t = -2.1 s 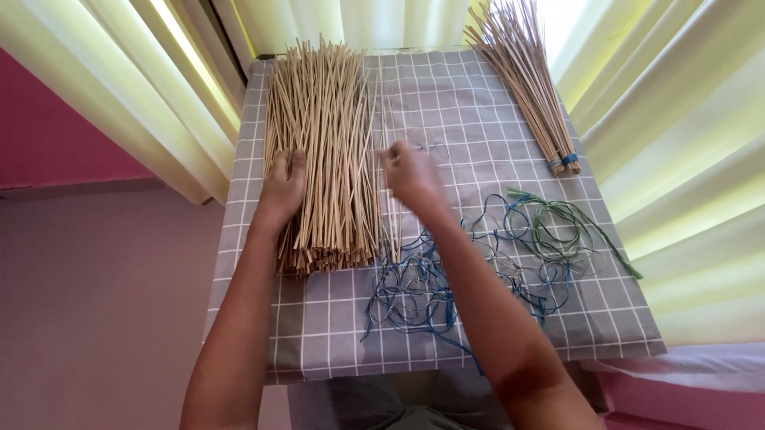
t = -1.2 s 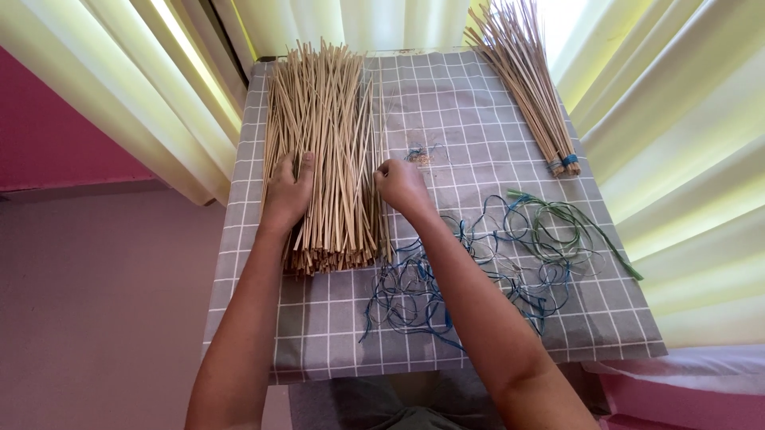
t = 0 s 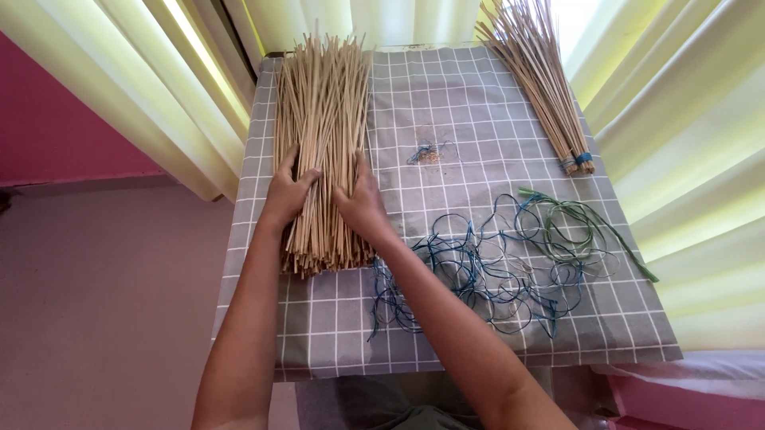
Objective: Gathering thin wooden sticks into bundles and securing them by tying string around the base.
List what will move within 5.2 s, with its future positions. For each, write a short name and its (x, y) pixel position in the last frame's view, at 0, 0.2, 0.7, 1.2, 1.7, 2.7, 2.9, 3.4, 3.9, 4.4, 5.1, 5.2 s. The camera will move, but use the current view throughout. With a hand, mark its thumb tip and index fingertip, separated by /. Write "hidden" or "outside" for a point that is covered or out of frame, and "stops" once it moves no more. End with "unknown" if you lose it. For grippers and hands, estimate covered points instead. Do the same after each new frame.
left hand: (322, 172)/(297, 145) (310, 167)/(291, 147) (302, 183)/(285, 145) (287, 172)/(281, 148) (300, 161)/(285, 150) (298, 162)/(277, 154) (292, 162)/(281, 149) (298, 155)/(281, 148) (295, 153)/(286, 145) (297, 159)/(287, 146) (301, 153)/(286, 146) (299, 151)/(284, 144)
right hand: (333, 191)/(357, 150) (341, 194)/(364, 157) (351, 194)/(362, 153) (345, 182)/(366, 150) (325, 190)/(349, 158) (333, 183)/(355, 157) (339, 179)/(355, 156) (347, 175)/(360, 155) (358, 172)/(372, 156) (323, 209)/(325, 189) (342, 206)/(338, 187) (370, 192)/(368, 171)

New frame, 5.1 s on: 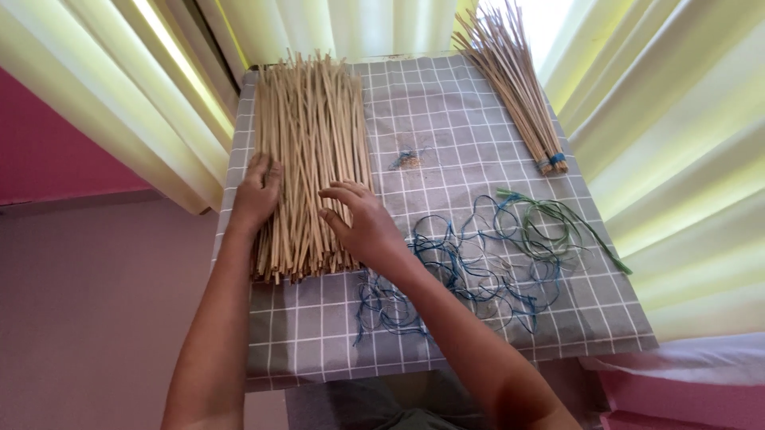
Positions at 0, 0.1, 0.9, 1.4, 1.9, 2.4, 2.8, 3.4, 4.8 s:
stick bundle with blue tie: (524, 93) (524, 93) (531, 92) (542, 81) (579, 94) (487, 138) (469, 141) stops
tangle of blue strings: (442, 272) (442, 272) (442, 272) (442, 272) (442, 272) (442, 272) (442, 272) (448, 284) (458, 282)
blue binding string: (557, 159) (557, 159) hidden hidden (621, 184) (587, 197) (561, 207) (525, 222) (525, 222)
left hand: (281, 161)/(268, 155) (279, 160)/(266, 154) (360, 299)/(366, 277) (362, 315)/(366, 295) (377, 288)/(378, 272) (376, 243)/(388, 235) (385, 249)/(392, 249) (377, 243)/(384, 238) (388, 279)/(405, 260)
right hand: (322, 212)/(318, 193) (349, 197)/(346, 176) (548, 145)/(568, 144) (566, 123)/(581, 133) (600, 158)/(598, 164) (514, 187)/(523, 191) (471, 210)/(478, 199) (414, 271)/(408, 270) (529, 281)/(532, 277)

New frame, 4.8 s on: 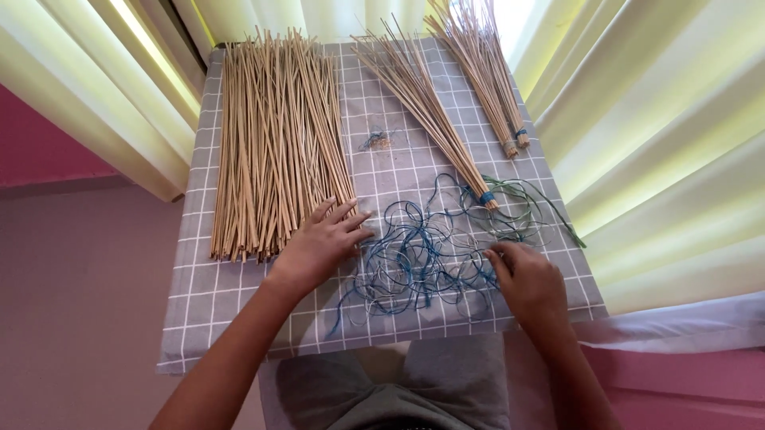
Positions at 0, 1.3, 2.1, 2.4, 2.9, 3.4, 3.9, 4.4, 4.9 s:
stick bundle with blue tie: (435, 122) (435, 122) (435, 122) (435, 122) (435, 122) (435, 122) (435, 122) (428, 106) (432, 104)
left hand: (355, 255)/(372, 235) (350, 241)/(363, 223) (350, 227)/(353, 210) (357, 249)/(362, 213) (342, 240)/(353, 204) (349, 241)/(342, 196) (346, 235)/(329, 197) (328, 239)/(305, 198) (297, 235)/(257, 184)
right hand: (489, 254)/(492, 251) (498, 277)/(501, 254) (489, 281)/(489, 259) (488, 283)/(488, 260) (487, 283)/(485, 262) (482, 169)/(481, 166) (460, 138)/(473, 131) (438, 146)/(465, 142) (444, 144)/(464, 140)

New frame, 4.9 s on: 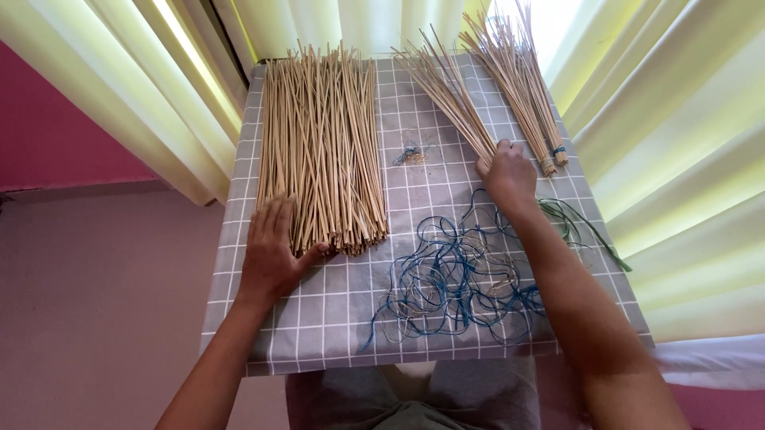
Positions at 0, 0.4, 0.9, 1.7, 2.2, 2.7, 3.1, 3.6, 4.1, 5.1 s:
stick bundle with blue tie: (469, 122) (487, 99) (517, 122) (413, 161) (421, 167) (417, 160) (363, 164) (270, 174) (256, 199) (211, 210)
blue binding string: hidden hidden (518, 245) (410, 297) (417, 305) (418, 305) (424, 285) (425, 281) (429, 281) (397, 274)
left hand: (332, 248)/(295, 197) (327, 245)/(306, 201) (342, 247)/(341, 210) (431, 232)/(424, 227) (430, 226)/(439, 222) (433, 229)/(395, 213) (402, 213)/(403, 214) (392, 233)/(383, 231) (382, 243)/(378, 239) (332, 235)/(330, 227)
right hand: (478, 161)/(498, 157) (494, 141)/(515, 141) (523, 139)/(491, 150) (458, 268)/(452, 259) (437, 305)/(427, 295) (430, 312)/(432, 307) (441, 293)/(439, 287) (466, 294)/(461, 292) (478, 269)/(480, 266) (455, 268)/(443, 268)

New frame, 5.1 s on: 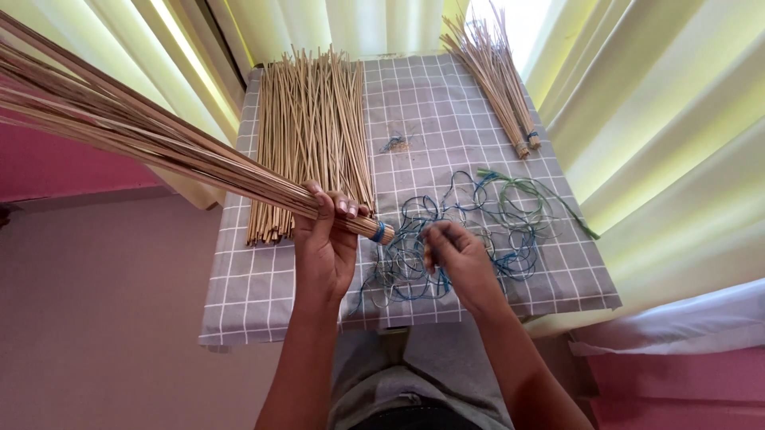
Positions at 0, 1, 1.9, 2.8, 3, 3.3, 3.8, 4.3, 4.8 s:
stick bundle with blue tie: (215, 164) (247, 152) (230, 174) (290, 139) (339, 141) (326, 134) (314, 115) (294, 119) (301, 127)
blue binding string: (380, 233) (398, 218) (520, 218) hidden hidden hidden hidden hidden hidden
left hand: (320, 194)/(319, 189) (338, 181)/(338, 175) (308, 192)/(308, 188) (380, 210)/(387, 207) (396, 213)/(397, 208) (376, 172)/(376, 203) (346, 156)/(334, 171) (315, 148)/(299, 155) (322, 152)/(295, 156)
right hand: (435, 232)/(424, 234) (437, 225)/(428, 222) (510, 219)/(499, 217) (388, 271)/(397, 247) (388, 267)/(393, 257) (372, 260)/(383, 251) (323, 217)/(335, 208) (340, 208)/(341, 202) (336, 163)/(340, 162)

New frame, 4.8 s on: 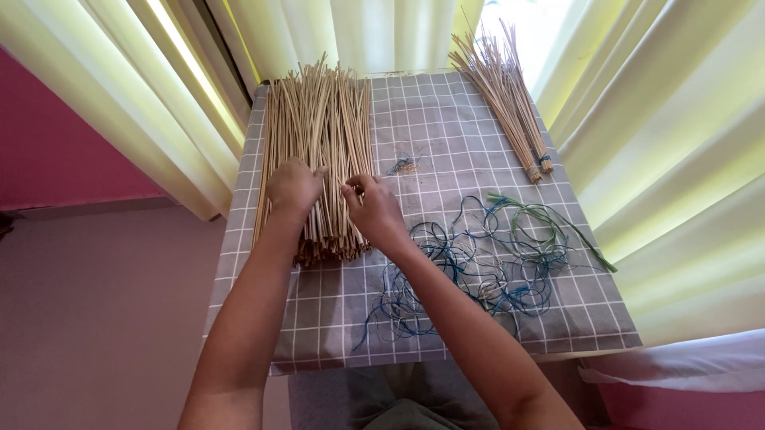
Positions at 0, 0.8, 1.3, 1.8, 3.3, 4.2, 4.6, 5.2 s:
stick bundle with pale tie: (506, 118) (506, 118) (506, 118) (506, 118) (506, 118) (515, 102) (528, 95) (426, 148)
left hand: (327, 175)/(299, 178) (311, 171)/(300, 158) (307, 170)/(299, 157) (305, 176)/(294, 161) (329, 175)/(322, 159) (394, 269)/(399, 260) (392, 269)/(397, 260) (432, 216)/(441, 200)
right hand: (341, 190)/(346, 188) (303, 193)/(329, 167) (328, 194)/(337, 168) (330, 187)/(335, 163) (360, 167)/(363, 153) (517, 147)/(539, 142) (530, 135)/(555, 145) (461, 249)/(449, 272)

